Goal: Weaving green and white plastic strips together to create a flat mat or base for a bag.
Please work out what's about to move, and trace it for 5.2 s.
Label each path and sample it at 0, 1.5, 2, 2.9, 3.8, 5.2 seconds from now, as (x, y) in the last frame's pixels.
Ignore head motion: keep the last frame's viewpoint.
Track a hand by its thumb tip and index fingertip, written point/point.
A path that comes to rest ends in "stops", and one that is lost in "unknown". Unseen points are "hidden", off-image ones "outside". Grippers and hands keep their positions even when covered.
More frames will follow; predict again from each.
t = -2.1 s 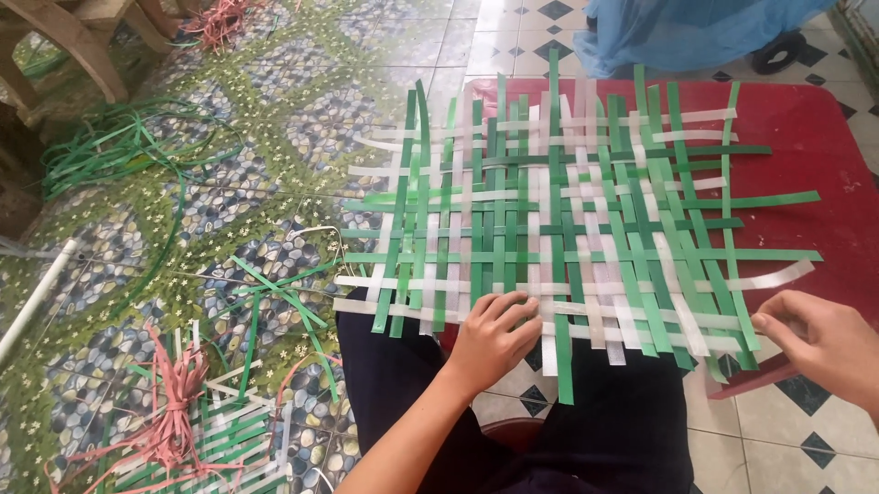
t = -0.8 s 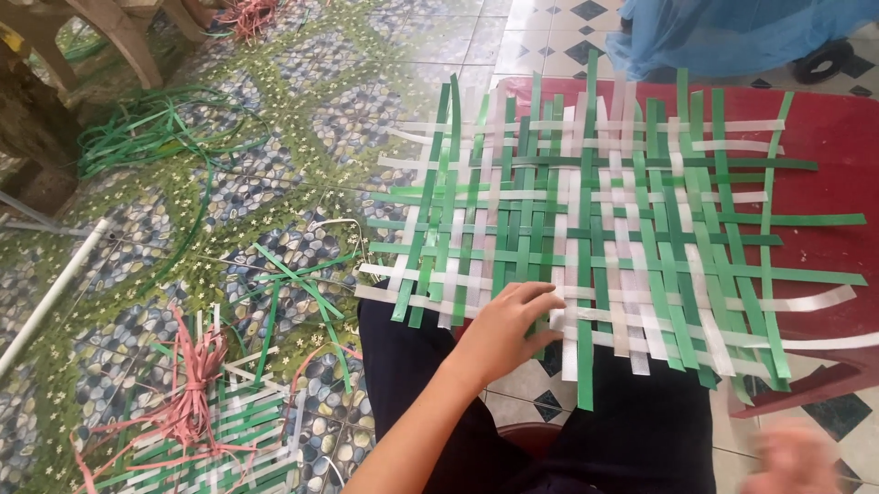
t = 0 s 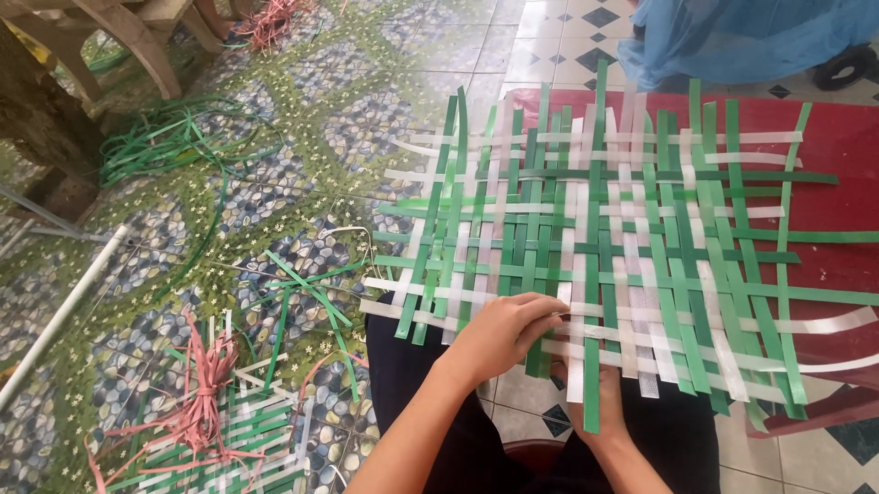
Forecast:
white plastic strip: (714, 355) (716, 361) (716, 362) (716, 364) (717, 360) (704, 377)
left hand: (554, 319)/(568, 315) (548, 329)/(564, 322) (549, 329)/(562, 323) (554, 338)/(563, 327) (564, 355)/(566, 335) (567, 355)/(562, 339)
right hand: (566, 349)/(562, 331) (547, 337)/(565, 307) (556, 337)/(566, 315) (562, 346)/(567, 316) (601, 338)/(570, 319) (574, 333)/(564, 329)

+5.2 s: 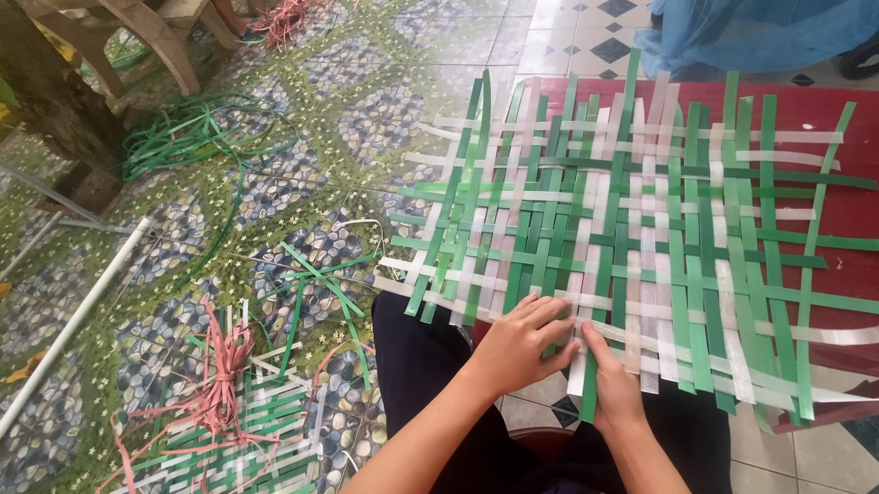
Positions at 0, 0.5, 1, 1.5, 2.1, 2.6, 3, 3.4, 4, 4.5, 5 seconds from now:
left hand: (577, 344)/(572, 328) (572, 342)/(570, 329) (569, 344)/(569, 333) (572, 344)/(566, 335) (569, 345)/(558, 343) (570, 344)/(558, 338) (567, 346)/(566, 289) (551, 349)/(553, 304) (552, 359)/(554, 300) (570, 337)/(557, 304) (570, 341)/(547, 317)
right hand: (584, 323)/(574, 319) (587, 327)/(585, 318) (587, 330)/(570, 318) (588, 329)/(581, 313) (623, 339)/(613, 328) (615, 334)/(619, 322) (602, 333)/(605, 321) (605, 327)/(580, 317) (597, 329)/(587, 322) (599, 334)/(590, 322) (603, 331)/(574, 315)

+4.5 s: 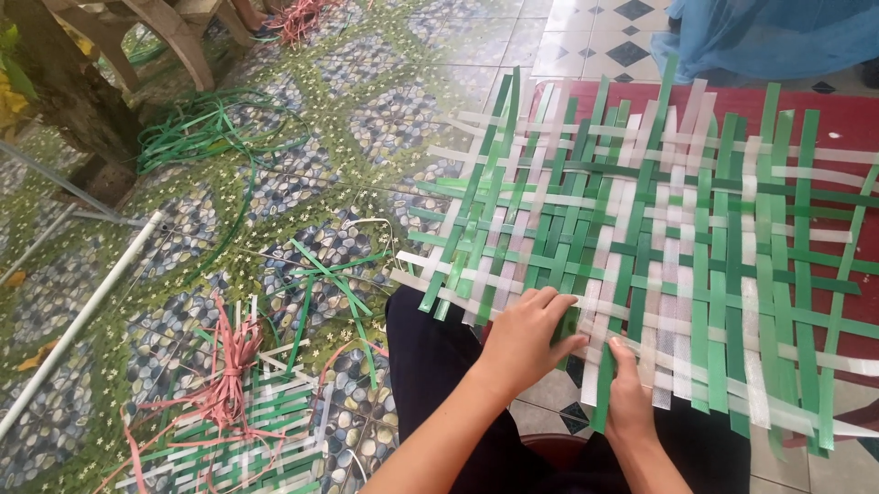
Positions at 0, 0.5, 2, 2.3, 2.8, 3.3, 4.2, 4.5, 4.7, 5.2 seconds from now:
left hand: (583, 341)/(571, 308) (584, 346)/(559, 320) (584, 325)/(568, 318) (575, 325)/(570, 303) (576, 332)/(572, 302) (572, 336)/(569, 301) (554, 333)/(547, 332) stops
right hand: (613, 340)/(602, 327) (617, 337)/(587, 319) (610, 338)/(592, 332) (601, 338)/(597, 335) (621, 338)/(599, 340) (605, 334)/(591, 350) (602, 335)/(581, 321) (599, 333)/(575, 320) (621, 335)/(582, 330) (610, 339)/(595, 343)

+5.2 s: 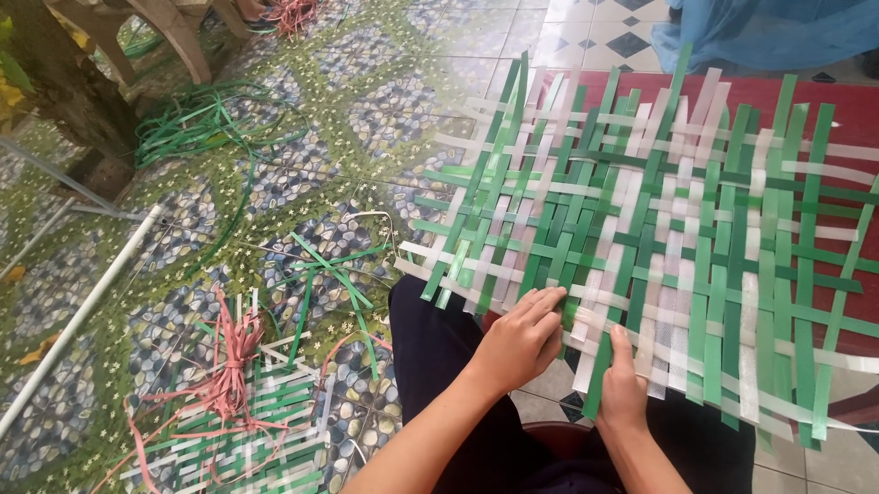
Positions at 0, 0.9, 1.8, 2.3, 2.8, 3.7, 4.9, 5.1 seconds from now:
left hand: (559, 328)/(555, 325) (556, 323)/(559, 285) (556, 324)/(566, 297) (544, 334)/(556, 336) (566, 313)/(567, 318) (563, 314)/(572, 312) (556, 308)/(574, 316) (557, 308)/(571, 320)
right hand: (615, 328)/(600, 333) (619, 324)/(608, 317) (611, 325)/(610, 315) (616, 327)/(600, 328) (615, 330)/(610, 317) (620, 328)/(613, 314) (635, 334)/(634, 320) (628, 334)/(632, 322)

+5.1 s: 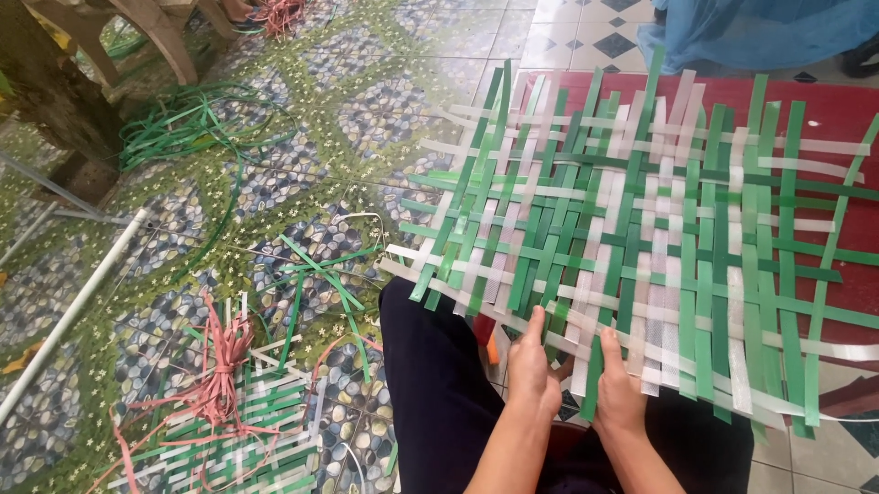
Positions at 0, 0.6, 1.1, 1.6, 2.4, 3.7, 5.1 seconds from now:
left hand: (540, 305)/(554, 317) (527, 327)/(537, 329) (542, 318)/(536, 305) (540, 320)/(532, 307) (503, 315)/(509, 302) (500, 308)/(504, 323) (505, 307)/(512, 343)
right hand: (608, 330)/(612, 319) (621, 334)/(610, 329) (622, 329)/(617, 319) (616, 332)/(616, 326) (613, 335)/(615, 329) (617, 333)/(617, 329) (630, 331)/(626, 319)

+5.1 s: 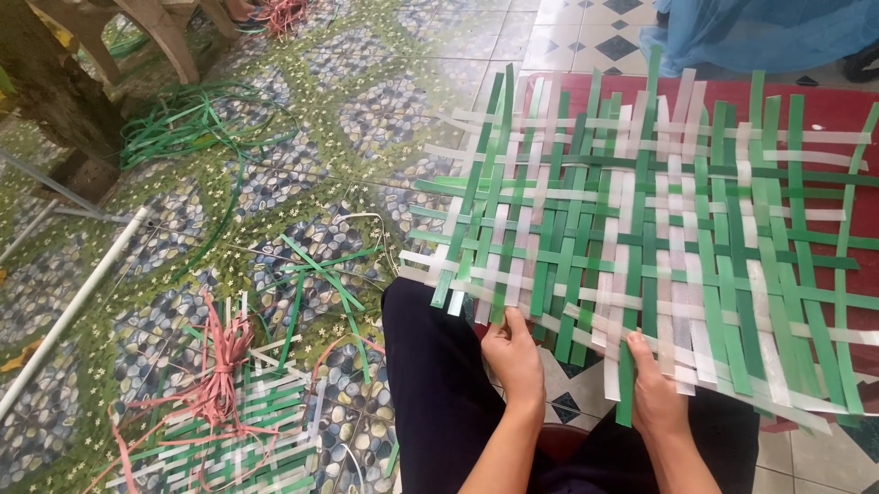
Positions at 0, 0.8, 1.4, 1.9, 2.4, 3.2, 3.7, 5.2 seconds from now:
white plastic strip: (714, 368) (740, 358) (740, 355) (741, 352) (742, 354) (741, 354) (729, 352) (721, 352)
left hand: (508, 308)/(515, 345) (440, 293)/(460, 297) (431, 306)/(433, 305) (436, 295)/(441, 306) (426, 309)/(444, 300) (560, 329)/(568, 349) (576, 321)/(580, 322) (570, 322)/(562, 304)
right hand: (634, 333)/(630, 321) (660, 335)/(658, 326) (662, 336)/(659, 331) (661, 333)/(660, 327) (660, 335)/(659, 333) (662, 330)/(656, 341) (649, 330)/(650, 328) (648, 330)/(652, 328)

